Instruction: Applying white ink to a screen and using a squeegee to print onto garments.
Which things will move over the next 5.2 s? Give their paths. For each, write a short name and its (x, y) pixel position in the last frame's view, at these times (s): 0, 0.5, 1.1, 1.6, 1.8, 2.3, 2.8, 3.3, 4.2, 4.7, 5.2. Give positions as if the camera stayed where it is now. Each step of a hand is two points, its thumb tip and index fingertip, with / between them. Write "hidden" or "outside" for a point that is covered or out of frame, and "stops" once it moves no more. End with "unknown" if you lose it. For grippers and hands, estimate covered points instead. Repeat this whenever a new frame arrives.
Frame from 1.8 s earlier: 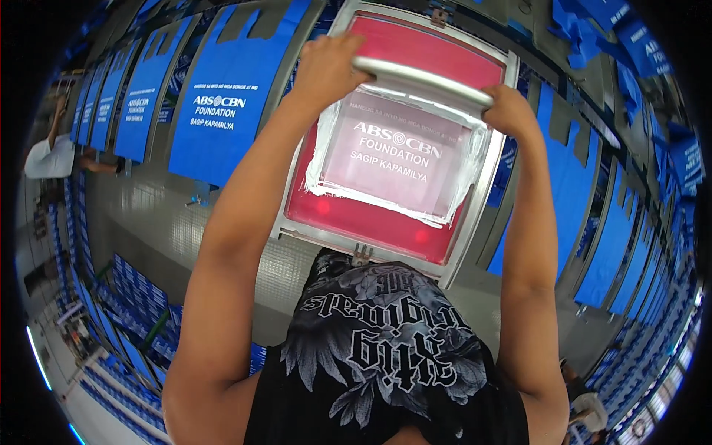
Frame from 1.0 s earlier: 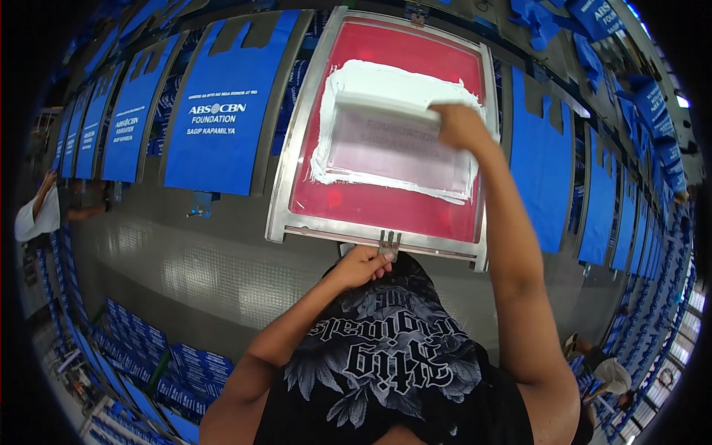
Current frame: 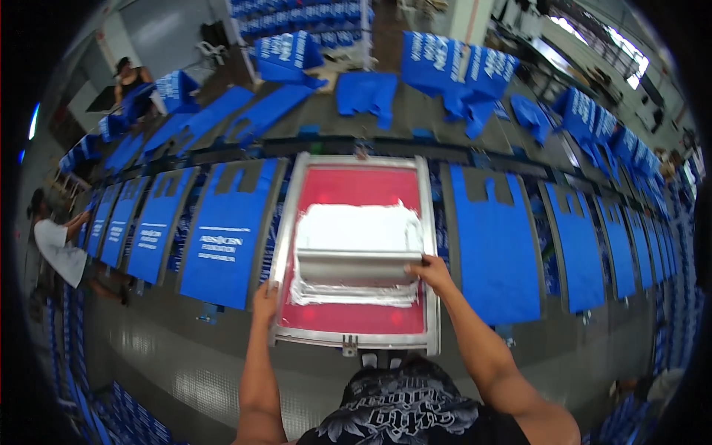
aluminium-framed red printing screen: (356, 247) (481, 259) (484, 259) (487, 261) (489, 259) (487, 258) (487, 258) (487, 258) (487, 258) (487, 258) (474, 260)
metal-handled squeegee: (358, 265) (495, 283) (495, 266) (497, 269) (501, 283) (499, 235) (500, 289) (501, 303) (497, 264) (493, 221) (478, 210)
left hand: (275, 286)/(272, 281) (413, 301)/(403, 293) (425, 290)/(413, 288) (427, 288)/(415, 284) (443, 293)/(426, 281) (466, 245)/(469, 234) (464, 295)/(468, 284) (463, 306)/(470, 293) (464, 271)/(462, 260) (468, 228)/(459, 216) (496, 353)/(492, 364)
right hand: (407, 269)/(411, 262) (537, 287)/(535, 277) (536, 268)/(533, 260) (537, 269)/(534, 262) (543, 283)/(540, 272) (531, 246)/(525, 235) (536, 287)/(528, 279) (537, 298)/(528, 289) (538, 269)/(527, 259) (527, 226)/(517, 218) (517, 215)/(505, 203)

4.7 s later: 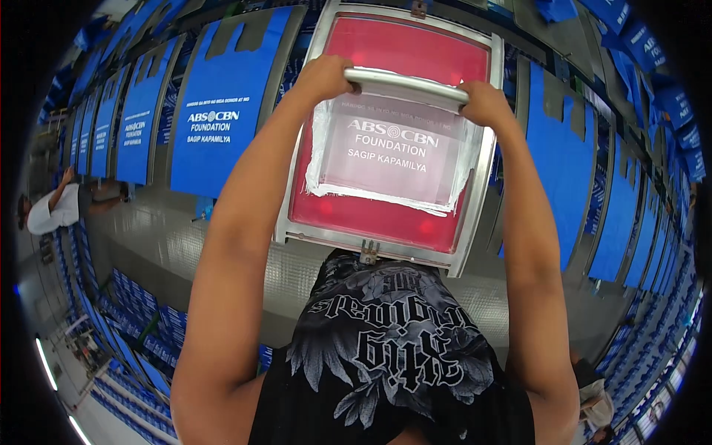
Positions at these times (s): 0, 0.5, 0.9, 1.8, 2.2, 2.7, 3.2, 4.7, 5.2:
aluminium-framed red printing screen: (394, 133) (391, 134) (394, 132) (388, 136) (521, 184) (539, 185) (535, 189) (541, 189) (541, 189)
metal-handled squeegee: (407, 87) (394, 69) (378, 160) (385, 155) (525, 214) (544, 198) (539, 200) (548, 183) (554, 172)
left hand: (356, 90)/(348, 73) (371, 264)/(369, 274) (375, 262)/(373, 278) (264, 170)/(264, 165) (420, 207)/(412, 195) (468, 207)/(455, 195) (465, 200)/(450, 190) (516, 185)/(513, 168) (523, 173)/(518, 156)
right hand: (470, 109)/(459, 93) (457, 89)/(447, 68) (439, 179)/(423, 156) (450, 171)/(453, 161) (566, 241)/(567, 225) (580, 220)/(580, 206) (576, 222)/(576, 208) (580, 211)/(574, 196) (583, 200)/(578, 186)

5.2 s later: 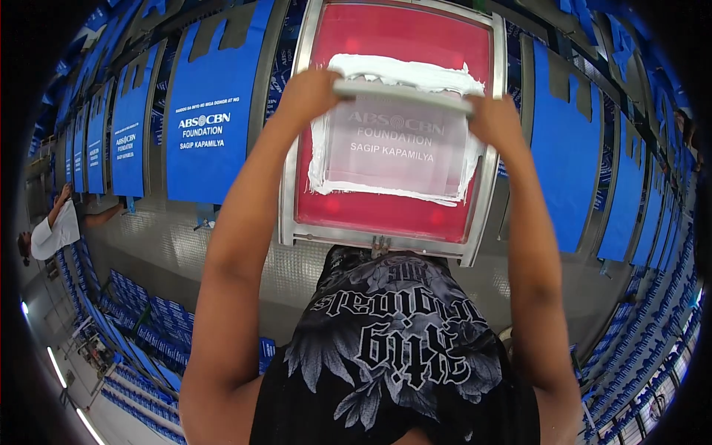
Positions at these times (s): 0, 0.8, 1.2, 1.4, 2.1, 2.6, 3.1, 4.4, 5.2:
aluminium-framed red printing screen: (396, 123) (396, 123) (396, 123) (396, 123) (394, 125) (395, 130) (439, 131) (457, 142) (461, 135)
metal-handled squeegee: (403, 97) (393, 176) (393, 51) (395, 52) (392, 212) (405, 143) (447, 158) (461, 166) (457, 197)
left hand: (345, 110)/(339, 93) (332, 171)/(336, 156) (333, 70)/(307, 57) (363, 235)/(348, 240) (389, 255)/(385, 269) (327, 195)/(314, 195) (330, 171)/(323, 162) (380, 164)/(363, 147) (399, 194)/(408, 177)
right hand: (475, 127)/(464, 108) (464, 191)/(452, 170) (478, 75)/(466, 57) (471, 72)/(459, 52) (433, 222)/(418, 202) (471, 171)/(473, 157) (510, 178)/(509, 165) (515, 183)/(516, 169) (510, 207)/(502, 193)

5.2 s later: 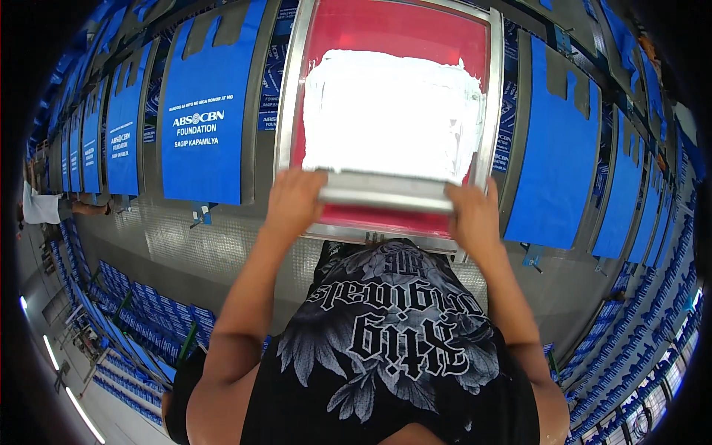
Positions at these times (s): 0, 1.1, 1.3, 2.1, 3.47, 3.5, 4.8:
aluminium-framed red printing screen: (392, 115) (392, 115) (392, 115) (392, 115) (385, 121) (387, 125) (403, 127)
metal-handled squeegee: (386, 194) (390, 176) (395, 151) (402, 67) (387, 164) (393, 162) (422, 141)
left hand: (317, 191)/(325, 172) (323, 175)/(330, 156) (331, 147)/(340, 130) (343, 77)/(336, 59) (379, 242)/(367, 258) (379, 241)/(365, 256) (306, 156)/(301, 146)
right hand: (462, 207)/(450, 189) (468, 188)/(453, 170) (469, 161)/(456, 145) (472, 89)/(457, 72) (459, 188)/(461, 167) (463, 186)/(465, 166) (482, 163)/(485, 148)

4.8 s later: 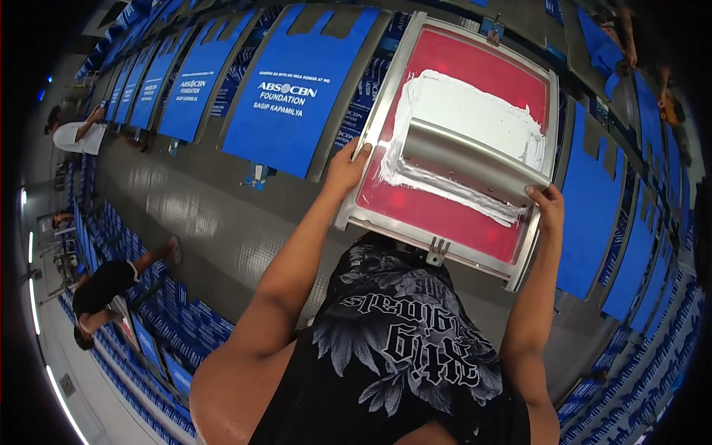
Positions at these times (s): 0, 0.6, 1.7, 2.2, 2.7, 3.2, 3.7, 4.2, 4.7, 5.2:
metal-handled squeegee: (476, 162) (471, 160) (483, 116) (457, 190) (454, 207) (456, 204) (456, 204) (484, 86) (472, 74) (456, 216)
left hand: (368, 146)/(362, 139) (366, 139)/(361, 133) (428, 107)/(436, 97) (402, 175)/(409, 163) (397, 184)/(409, 174) (398, 179)/(412, 168) (404, 178)/(414, 168) (445, 69)/(433, 48) (432, 259)/(424, 271) (437, 251)/(424, 268)
right hand: (528, 191)/(531, 179) (524, 190)/(527, 180) (532, 154)/(527, 142) (509, 217)/(504, 201) (511, 226)/(503, 204) (510, 229)/(504, 210) (511, 228)/(505, 207) (538, 119)/(527, 102) (517, 101)/(506, 80) (485, 233)/(478, 215)

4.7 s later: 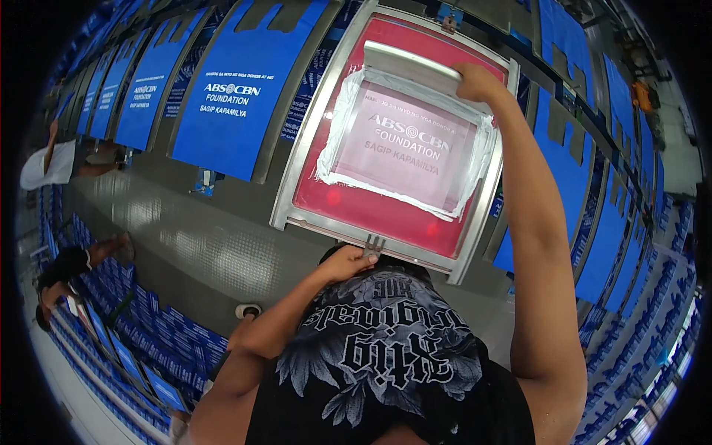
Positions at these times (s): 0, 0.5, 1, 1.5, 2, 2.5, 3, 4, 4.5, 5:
aluminium-framed red printing screen: (407, 137) (410, 132) (409, 142) (423, 139) (432, 148) (436, 149) stops
metal-handled squeegee: (415, 67) (393, 214) (408, 162) (426, 169) (436, 171) (440, 160) (427, 199) (448, 126) (441, 148) (437, 170)
left hand: (376, 257)/(370, 269) (380, 249)/(369, 266) (329, 180)/(316, 186) (317, 151)/(318, 144) (344, 155)/(343, 151) (349, 143)/(346, 140) (389, 188)/(390, 163) (411, 121)/(410, 110) (399, 138)/(404, 128) (393, 154)/(400, 148)
right hand: (463, 92)/(452, 71) (425, 230)/(417, 212) (467, 194)/(468, 182) (478, 190)/(480, 182) (485, 188)/(487, 180) (487, 182)/(490, 173) (482, 219)/(482, 204) (489, 155)/(483, 141) (485, 171)/(478, 157) (482, 188)/(475, 174)

